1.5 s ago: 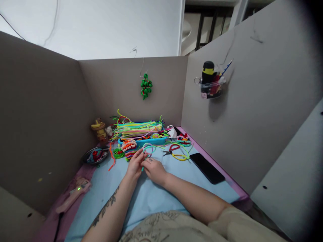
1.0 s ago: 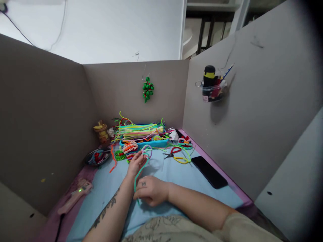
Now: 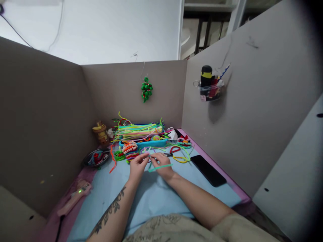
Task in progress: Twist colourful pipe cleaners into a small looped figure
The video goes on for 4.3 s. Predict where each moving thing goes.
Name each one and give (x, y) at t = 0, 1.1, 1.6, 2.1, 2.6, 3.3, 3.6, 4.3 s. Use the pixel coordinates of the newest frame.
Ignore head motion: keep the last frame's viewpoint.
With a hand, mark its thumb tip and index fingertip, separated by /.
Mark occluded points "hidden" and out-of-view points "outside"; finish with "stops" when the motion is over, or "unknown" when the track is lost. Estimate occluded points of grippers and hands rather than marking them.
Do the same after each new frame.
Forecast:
left hand: (149, 158)/(148, 154) (147, 156)/(143, 155) (149, 157)/(146, 156) (150, 157)/(147, 155) (144, 154)/(140, 154) (148, 156)/(144, 155) stops
right hand: (152, 158)/(149, 157) (152, 158)/(149, 156) (151, 157)/(151, 159) (153, 155)/(152, 158) (148, 164)/(146, 165) (151, 160)/(150, 161) (154, 155)/(155, 156) (157, 152)/(157, 155)

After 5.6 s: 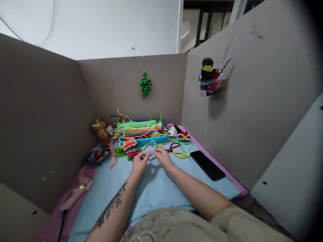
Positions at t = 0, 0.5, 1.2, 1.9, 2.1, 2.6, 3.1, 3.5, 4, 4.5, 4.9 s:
left hand: (150, 154)/(149, 158) (147, 153)/(147, 154) (149, 154)/(149, 150) (148, 153)/(147, 150) (149, 153)/(149, 151) (144, 151)/(143, 148) (148, 152)/(147, 150) (147, 152)/(146, 149) (148, 153)/(148, 150) (148, 154)/(148, 151) (142, 151)/(142, 148)
right hand: (154, 151)/(155, 154) (155, 150)/(155, 153) (153, 151)/(153, 154) (161, 147)/(160, 145) (160, 148)/(160, 143) (163, 145)/(161, 142) (162, 144)/(160, 144) (160, 146)/(159, 145) (150, 157)/(152, 160) (148, 159)/(150, 156) (148, 175)/(145, 170)

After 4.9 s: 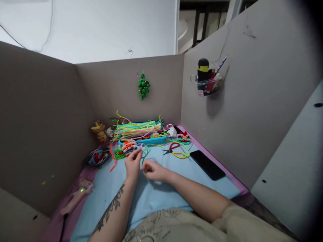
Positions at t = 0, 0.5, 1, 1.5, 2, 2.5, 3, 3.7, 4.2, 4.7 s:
lilac and mint-green pipe cleaner figure: (144, 151) (146, 152) (148, 151) (149, 153) (149, 154) (150, 155) (149, 153) (150, 155) (149, 155) (147, 154)
left hand: (142, 152)/(141, 149) (145, 153)/(143, 150) (143, 152)/(141, 148) (147, 153)/(147, 153) (149, 154)/(148, 159) (149, 155)/(146, 160) (150, 155)/(148, 160) (151, 157)/(149, 161) (148, 154)/(146, 158) (145, 153)/(143, 157)
right hand: (148, 176)/(145, 171) (149, 163)/(148, 158) (153, 154)/(152, 156) (153, 154)/(151, 157) (153, 154)/(151, 156) (153, 154)/(151, 154) (153, 154)/(151, 153) (152, 155)/(153, 158) (155, 156)/(150, 154) (147, 166)/(144, 166)

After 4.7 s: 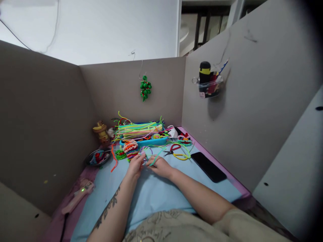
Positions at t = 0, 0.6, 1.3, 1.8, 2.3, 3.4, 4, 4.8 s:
left hand: (146, 153)/(144, 157) (148, 155)/(145, 161) (149, 155)/(146, 161) (152, 159)/(149, 164) (153, 158)/(150, 164) (151, 156)/(150, 159) (151, 157)/(150, 161) (150, 158)/(151, 159)
right hand: (148, 167)/(144, 167) (150, 159)/(150, 155) (150, 161)/(148, 161) (154, 155)/(153, 155) (153, 157)/(155, 159) (153, 153)/(155, 158) (153, 154)/(153, 157) (154, 156)/(154, 158)

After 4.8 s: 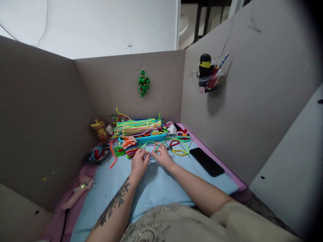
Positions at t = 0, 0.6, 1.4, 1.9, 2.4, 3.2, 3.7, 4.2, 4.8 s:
lilac and mint-green pipe cleaner figure: (151, 152) (151, 149) (149, 149) (150, 150) (152, 148) (150, 149) (146, 146) (150, 148) (151, 150)
left hand: (149, 154)/(150, 155) (146, 151)/(146, 151) (150, 152)/(151, 158) (149, 151)/(148, 157) (148, 151)/(144, 148) (151, 153)/(146, 148) (145, 148)/(139, 145) (150, 151)/(144, 146) (153, 155)/(148, 148)
right hand: (153, 152)/(153, 154) (155, 148)/(155, 149) (152, 150)/(152, 151) (153, 149)/(153, 151) (156, 146)/(156, 147) (154, 149)/(156, 152) (161, 144)/(161, 142) (161, 142)/(162, 144) (155, 150)/(158, 152)

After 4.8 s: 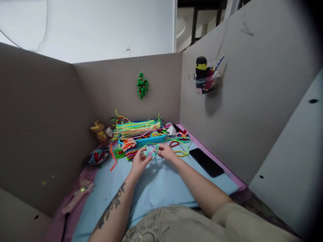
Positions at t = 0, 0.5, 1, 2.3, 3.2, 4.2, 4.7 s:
left hand: (152, 156)/(147, 150) (147, 152)/(142, 148) (151, 155)/(146, 150) (149, 154)/(145, 151) (150, 155)/(147, 151) (147, 152)/(145, 152) (144, 151)/(141, 151)
right hand: (155, 151)/(158, 154) (155, 149)/(156, 151) (150, 155)/(152, 157) (154, 152)/(152, 151) (151, 152)/(152, 153) (154, 156)/(148, 155) (148, 164)/(145, 165)

